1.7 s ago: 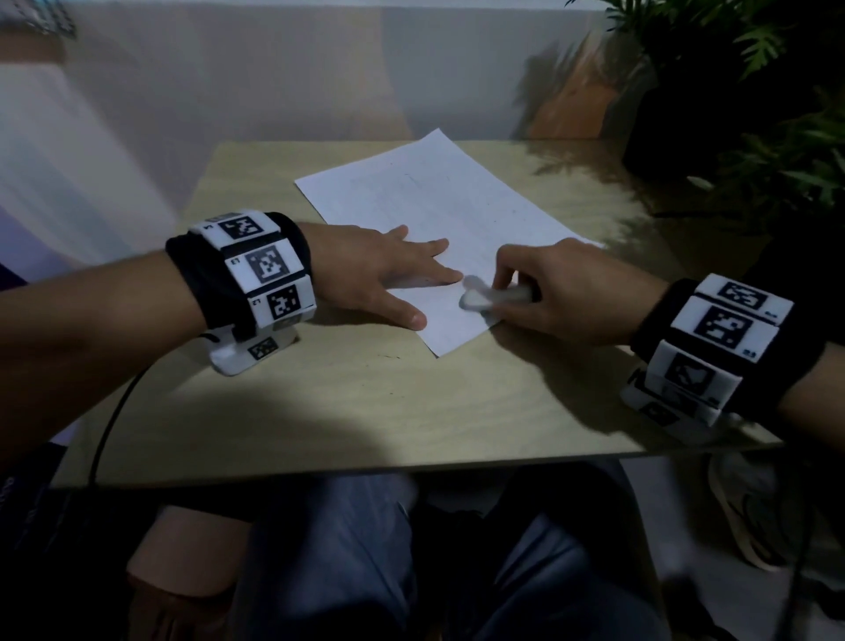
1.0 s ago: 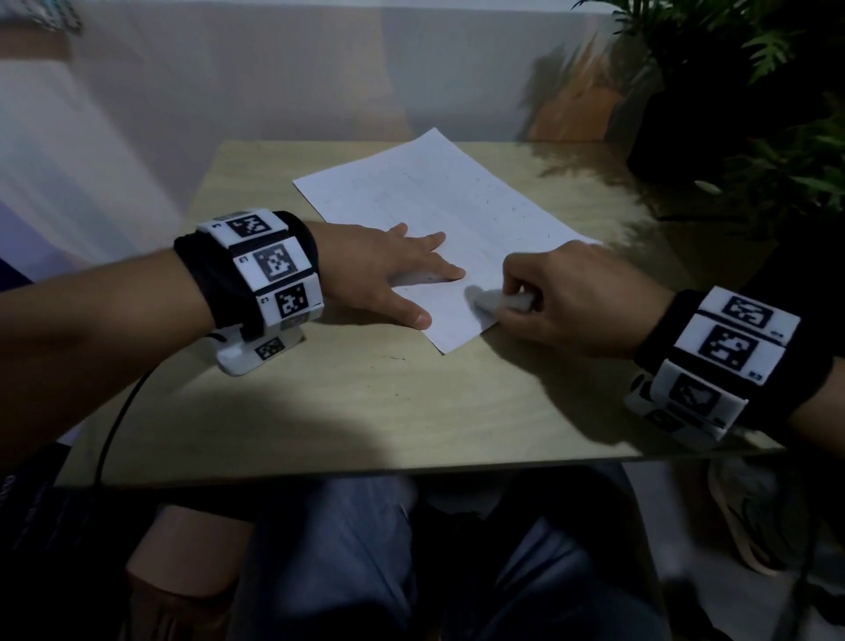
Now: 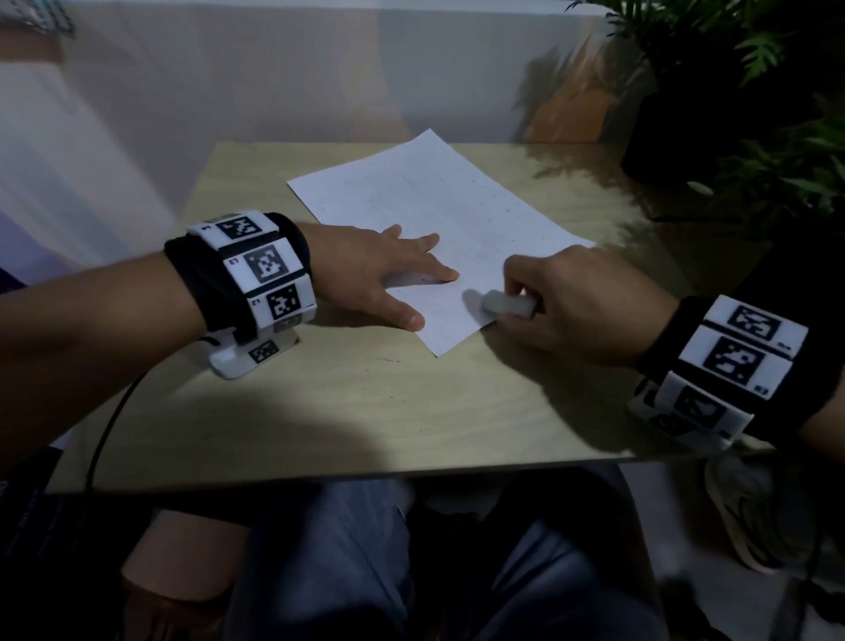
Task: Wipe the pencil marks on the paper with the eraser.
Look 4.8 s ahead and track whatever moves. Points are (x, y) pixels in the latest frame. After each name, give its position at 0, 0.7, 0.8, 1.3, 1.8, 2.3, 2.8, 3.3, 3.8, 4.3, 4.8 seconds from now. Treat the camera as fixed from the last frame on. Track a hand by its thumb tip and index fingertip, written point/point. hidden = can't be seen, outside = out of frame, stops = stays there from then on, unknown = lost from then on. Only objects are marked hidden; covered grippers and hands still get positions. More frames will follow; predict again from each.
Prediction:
white eraser: (510, 304) (474, 347) (477, 348) (489, 304) (464, 341) (486, 296) (465, 309) (489, 289) (483, 289) (476, 289) (488, 313)
white sheet of paper: (436, 229) (433, 229) (433, 228) (435, 227) (434, 227) (436, 226) (434, 228) (412, 236) stops
right hand: (496, 309)/(521, 300) (468, 360)/(488, 336) (468, 357)/(487, 342) (469, 312)/(499, 300) (460, 349)/(475, 334) (467, 298)/(497, 289) (453, 316)/(476, 307) (477, 287)/(482, 285) (465, 297)/(487, 290) (456, 297)/(473, 285) (471, 320)/(493, 311)

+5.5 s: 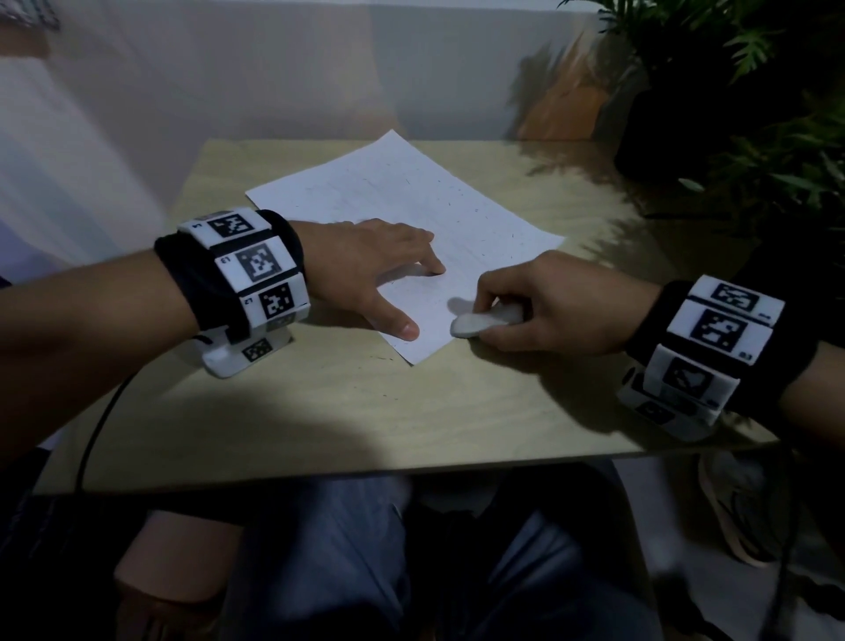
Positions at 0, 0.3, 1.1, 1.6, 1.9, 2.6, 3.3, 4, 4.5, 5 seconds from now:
white eraser: (487, 320) (478, 315) (472, 273) (440, 318) (445, 304) (487, 281) (490, 285) (474, 274) (443, 308) (462, 279)
left hand: (417, 329)/(438, 265) (418, 329)/(438, 265) (420, 309)/(437, 262) (390, 286)/(437, 259) (393, 287)/(436, 256) (415, 324)/(450, 271) (414, 326)/(452, 270) stops
right hand: (479, 331)/(487, 318) (462, 319)/(487, 310) (450, 276)/(472, 270) (420, 325)/(440, 308) (421, 308)/(440, 294) (467, 283)/(489, 277) (480, 288)/(486, 275) (458, 280)/(488, 279) (430, 315)/(471, 316) (447, 283)/(441, 276)

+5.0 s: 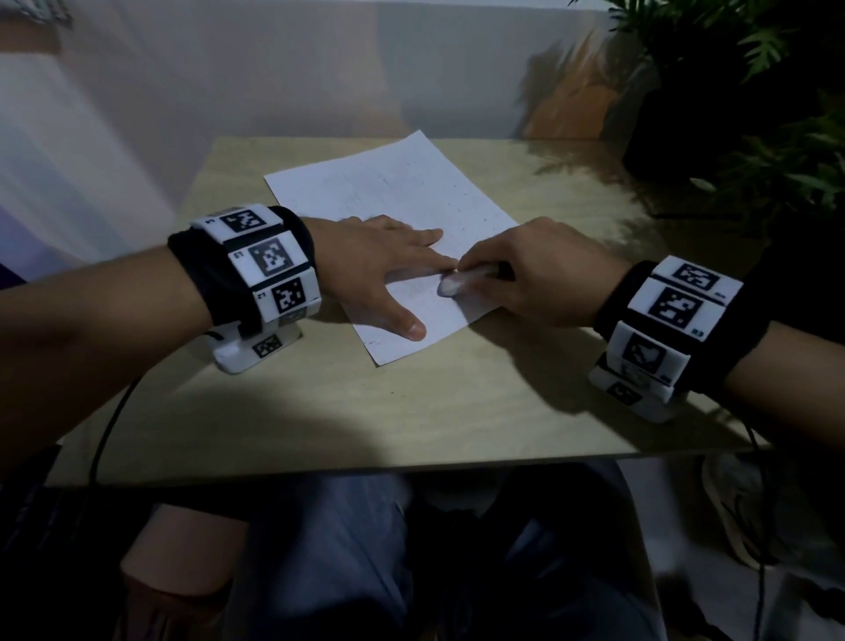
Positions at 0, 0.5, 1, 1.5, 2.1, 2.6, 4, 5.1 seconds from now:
white eraser: (470, 278) (457, 318) (479, 271) (485, 286) (493, 279) (479, 299) (502, 281) (512, 260)
right hand: (455, 281)/(449, 274) (452, 314)/(442, 311) (461, 273)/(475, 277) (472, 283)/(479, 290) (479, 279)/(500, 290) (466, 300)/(468, 299) (483, 282)/(502, 285) (493, 258)/(524, 269)

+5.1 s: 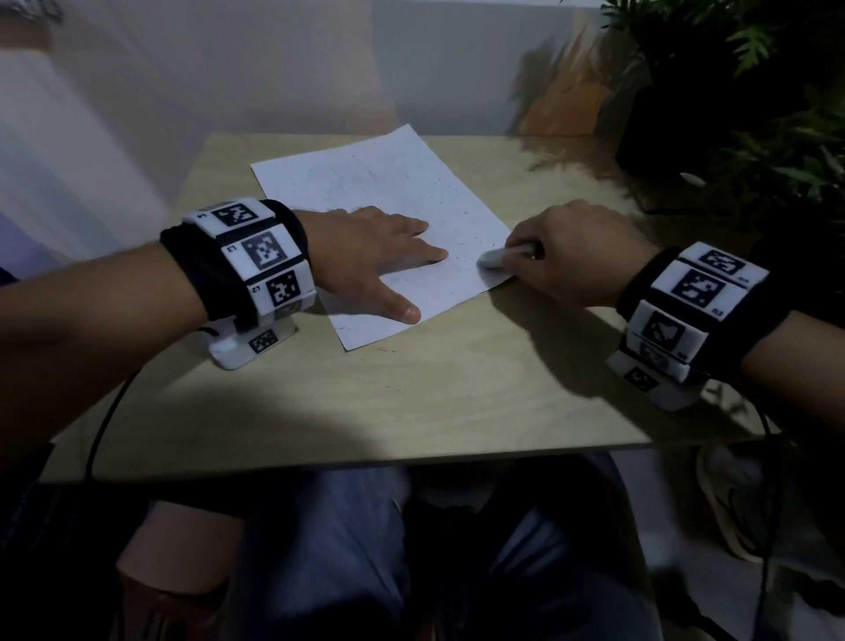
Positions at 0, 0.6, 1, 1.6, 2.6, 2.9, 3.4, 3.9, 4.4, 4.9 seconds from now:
white eraser: (506, 255) (459, 272) (470, 264) (487, 276) (507, 260) (504, 260) (474, 288) (483, 264) (472, 277) (496, 267)
white sheet of paper: (389, 226) (388, 226) (388, 225) (390, 226) (371, 231) stops
right hand: (486, 253)/(517, 264) (440, 272)/(471, 278) (451, 262)/(487, 272) (472, 273)/(498, 279) (482, 260)/(509, 256) (483, 265)/(503, 254) (459, 293)/(475, 286) (459, 267)/(483, 263) (452, 282)/(474, 276) (472, 269)/(502, 263)

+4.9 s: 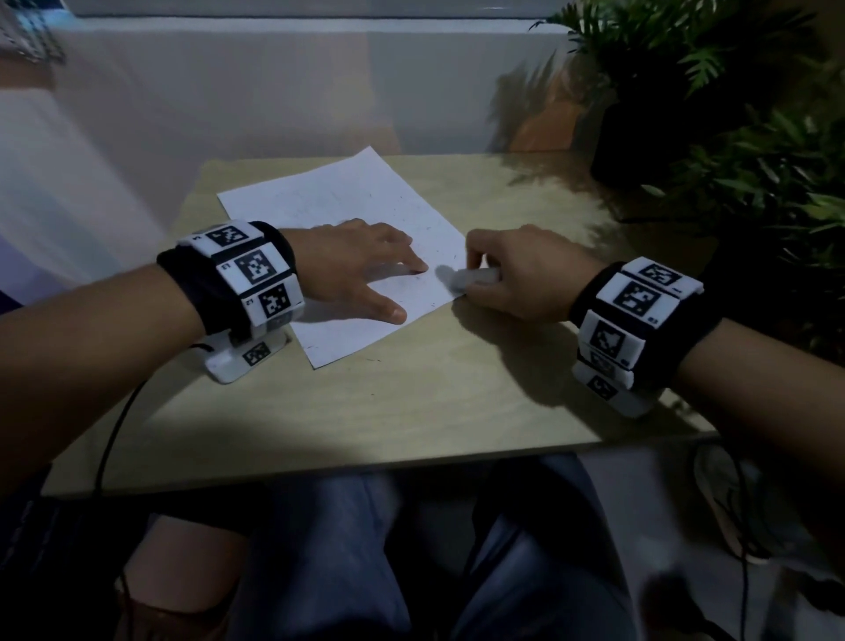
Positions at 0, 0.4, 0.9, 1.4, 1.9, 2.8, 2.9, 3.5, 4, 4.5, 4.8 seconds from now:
white eraser: (475, 278) (455, 296) (458, 266) (444, 299) (479, 274) (480, 265) (474, 264) (497, 263) (487, 273) (504, 249) (486, 258)
white sheet of paper: (354, 246) (354, 244) (354, 246) (354, 243) (355, 244) (335, 261) stops
left hand: (404, 314)/(423, 264) (407, 314)/(423, 263) (406, 316)/(424, 264) (411, 316)/(420, 269) (406, 319)/(427, 268) (412, 313)/(421, 271) (411, 317)/(411, 276) (403, 319)/(428, 264) stops
right hand: (452, 280)/(481, 274) (442, 300)/(459, 293) (439, 264)/(466, 264) (429, 304)/(452, 296) (461, 273)/(486, 267) (457, 262)/(486, 268) (457, 261)/(474, 256) (476, 260)/(504, 258) (468, 279)/(496, 273) (489, 248)/(512, 247) (463, 262)/(496, 257)

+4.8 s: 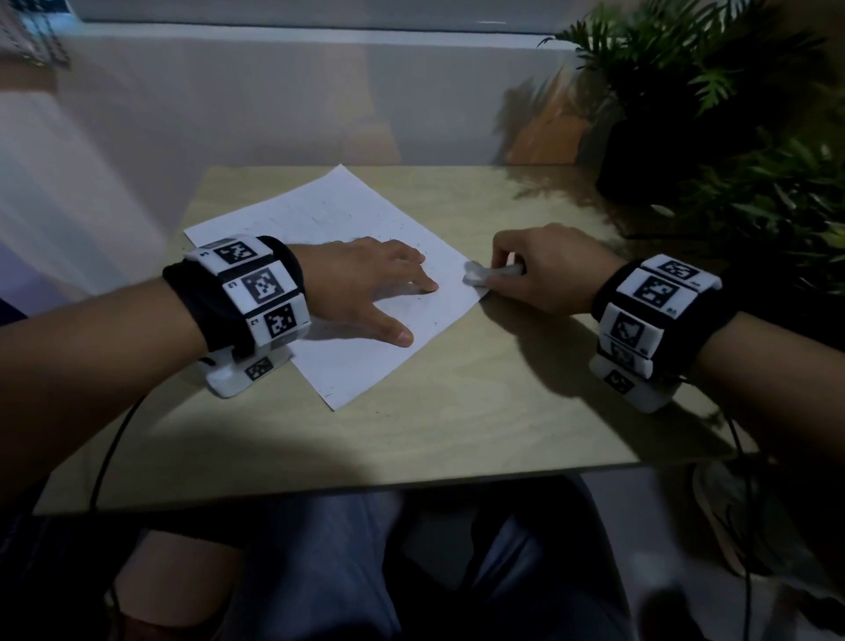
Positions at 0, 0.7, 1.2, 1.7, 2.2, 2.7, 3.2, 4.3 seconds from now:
white eraser: (492, 274) (483, 268) (481, 275) (507, 264) (448, 299) (468, 274) (435, 312) (451, 286)
left hand: (411, 336)/(434, 281) (412, 338)/(433, 283) (411, 337)/(421, 269) (408, 338)/(424, 268) (406, 345)/(428, 267) (405, 345)/(427, 268) (409, 342)/(431, 275) (401, 351)/(418, 261)
right hand: (470, 277)/(502, 272) (463, 266)/(495, 267) (466, 278)/(493, 274) (497, 266)/(516, 262) (435, 308)/(463, 295) (446, 270)/(483, 270) (424, 318)/(444, 304) (437, 292)/(459, 283)

